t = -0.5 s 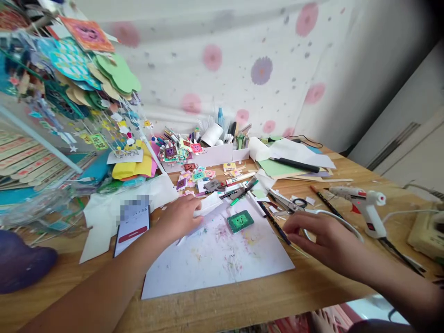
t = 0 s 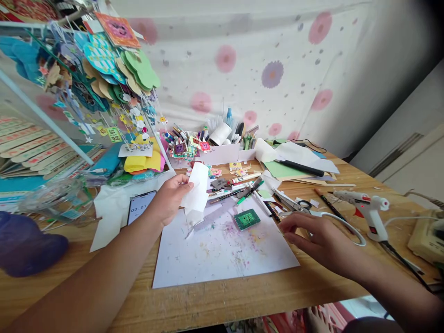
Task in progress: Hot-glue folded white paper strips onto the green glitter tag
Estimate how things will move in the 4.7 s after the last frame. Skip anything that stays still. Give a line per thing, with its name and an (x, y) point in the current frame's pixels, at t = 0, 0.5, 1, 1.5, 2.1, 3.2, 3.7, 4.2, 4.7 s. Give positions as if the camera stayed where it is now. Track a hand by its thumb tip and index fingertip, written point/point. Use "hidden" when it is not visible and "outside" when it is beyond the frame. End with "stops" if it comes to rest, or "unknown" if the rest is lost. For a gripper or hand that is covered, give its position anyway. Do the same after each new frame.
white paper piece: (196, 191) (203, 193) (256, 228) (248, 221) (234, 204) (225, 214) (230, 222) stops
large white-handled scissors: (312, 217) (312, 217) (312, 217) (312, 217) (323, 219) (298, 286) (296, 287) (291, 285) (291, 285)
left hand: (198, 183)/(193, 184) (200, 194)/(198, 197) (221, 210)/(236, 237) (247, 219)/(246, 213) (235, 203)/(235, 195) (230, 206)/(223, 209) (235, 214)/(225, 215) (233, 213)/(221, 216) (232, 212)/(221, 215)
right hand: (286, 233)/(282, 233) (222, 201)/(225, 179) (271, 235)/(267, 237) (290, 228)/(277, 221) (326, 225)/(325, 206) (314, 324)/(285, 274) (311, 323)/(281, 284) (302, 318)/(277, 278) (302, 325)/(279, 286)

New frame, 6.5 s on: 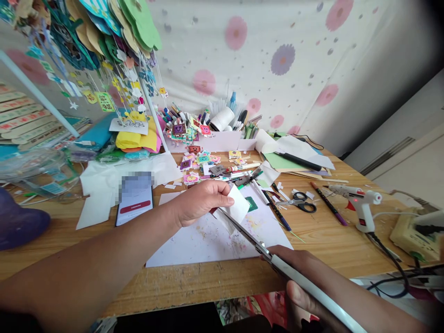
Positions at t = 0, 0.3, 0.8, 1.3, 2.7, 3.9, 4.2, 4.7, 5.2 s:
white paper piece: (234, 206) (234, 204) (229, 197) (230, 197) (232, 201) (232, 200) (235, 204) stops
large white-handled scissors: (277, 264) (276, 261) (301, 270) (303, 270) (295, 265) (289, 262) stops
white paper strip: hidden (222, 223) (212, 228) stops
left hand: (237, 203)/(222, 203) (237, 203)/(226, 204) (233, 193)/(224, 193) (231, 193)/(222, 194) (234, 199)/(220, 197) (235, 197)/(219, 197) (236, 201)/(222, 198) stops
right hand: (285, 287)/(269, 278) (283, 285)/(273, 286) (313, 324)/(277, 262) (320, 318)/(282, 264) (305, 297)/(285, 276) (303, 316)/(274, 253) (312, 322)/(277, 253) (306, 308)/(277, 253) (304, 304)/(276, 278)

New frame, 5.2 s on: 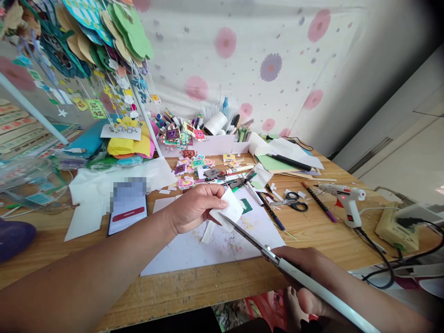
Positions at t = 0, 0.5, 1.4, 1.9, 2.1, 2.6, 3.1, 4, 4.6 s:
white paper piece: (229, 208) (229, 209) (230, 209) (231, 209) (228, 202) (221, 192) stops
large white-handled scissors: (283, 264) (282, 262) (275, 261) (274, 260) (275, 264) (282, 263) (286, 252) (304, 280) (296, 286)
white paper strip: hidden hidden hidden (222, 228) (226, 233) (226, 233) (232, 202) (230, 235) (221, 249)
left hand: (232, 205)/(218, 204) (231, 205)/(215, 203) (232, 207)/(216, 207) (232, 208)/(215, 207) (230, 203)/(216, 204) (210, 186)/(211, 169) (238, 207)/(230, 212) (236, 228)/(228, 233) (229, 242)/(224, 249)
right hand: (296, 300)/(271, 278) (296, 310)/(268, 254) (284, 296)/(266, 275) (278, 285)/(270, 288) (276, 299)/(271, 290) (279, 292)/(278, 283) (285, 280)/(275, 259) (313, 321)/(286, 288) outside/(289, 303)

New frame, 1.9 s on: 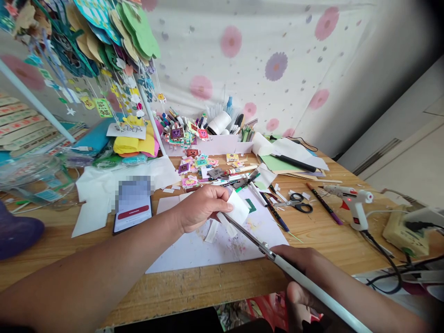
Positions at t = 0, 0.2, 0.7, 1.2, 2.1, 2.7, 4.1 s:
white paper piece: (237, 209) (234, 202) (227, 192) stops
large white-handled scissors: (280, 262) (281, 266) (288, 265) (292, 253) (310, 282) (302, 288) (297, 284)
white paper strip: (228, 228) (232, 233) (232, 233) (238, 202) (236, 235) (225, 249) (222, 240)
left hand: (237, 208)/(220, 207) (235, 202)/(221, 203) (214, 185)/(215, 169) (244, 207)/(235, 212) (241, 228)/(233, 233) (234, 242)/(229, 249) (235, 230)/(234, 240)
right hand: (286, 287)/(276, 289) (283, 301)/(277, 291) (285, 294)/(283, 285) (292, 282)/(280, 260) (321, 325)/(292, 289) outside/(295, 306) (297, 299)/(298, 304)

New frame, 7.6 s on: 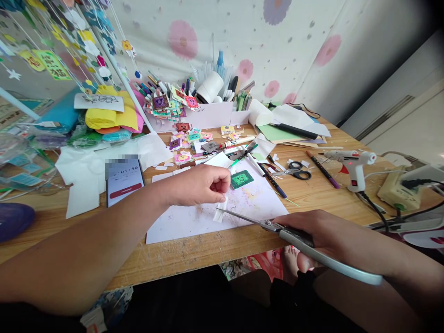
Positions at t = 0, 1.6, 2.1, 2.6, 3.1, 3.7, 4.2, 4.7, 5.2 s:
large white-handled scissors: (286, 236) hidden (307, 182) (312, 184) stops
white paper strip: (221, 210) (222, 191) (229, 184) (233, 183) (218, 194) (218, 194) (215, 199) (228, 199) (241, 185)
left hand: (223, 198)/(223, 196) (226, 189)/(222, 184) (235, 180)/(225, 176) (236, 179)/(228, 174) (219, 189)/(219, 186) (212, 197)/(218, 202) (212, 202)/(217, 204) (227, 201)/(227, 199) (240, 183)/(235, 189)

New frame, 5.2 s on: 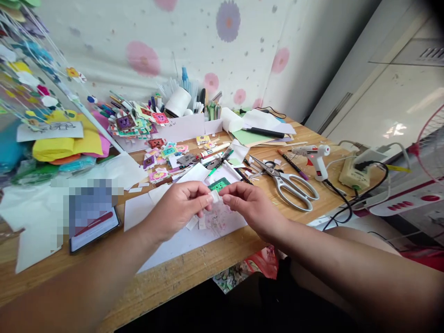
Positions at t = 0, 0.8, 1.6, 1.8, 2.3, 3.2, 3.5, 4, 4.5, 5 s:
white paper strip: (214, 197) (198, 183) (200, 178) (200, 177) (198, 178) (204, 181) (203, 182) (201, 181) (202, 183) (204, 183)
left hand: (213, 196)/(210, 202) (198, 180)/(194, 188) (204, 182)/(202, 189) (204, 182)/(203, 189) (201, 182)/(200, 187) (203, 185)/(206, 193) (203, 185)/(206, 191) (205, 187)/(207, 191) stops
right hand: (219, 199)/(219, 201) (205, 183)/(206, 186) (209, 175)/(212, 179) (209, 177)/(211, 181) (208, 179)/(211, 183) (206, 182)/(211, 187) (205, 183)/(208, 187) (203, 183)/(209, 186) (203, 186)/(208, 188) (207, 187)/(212, 190)

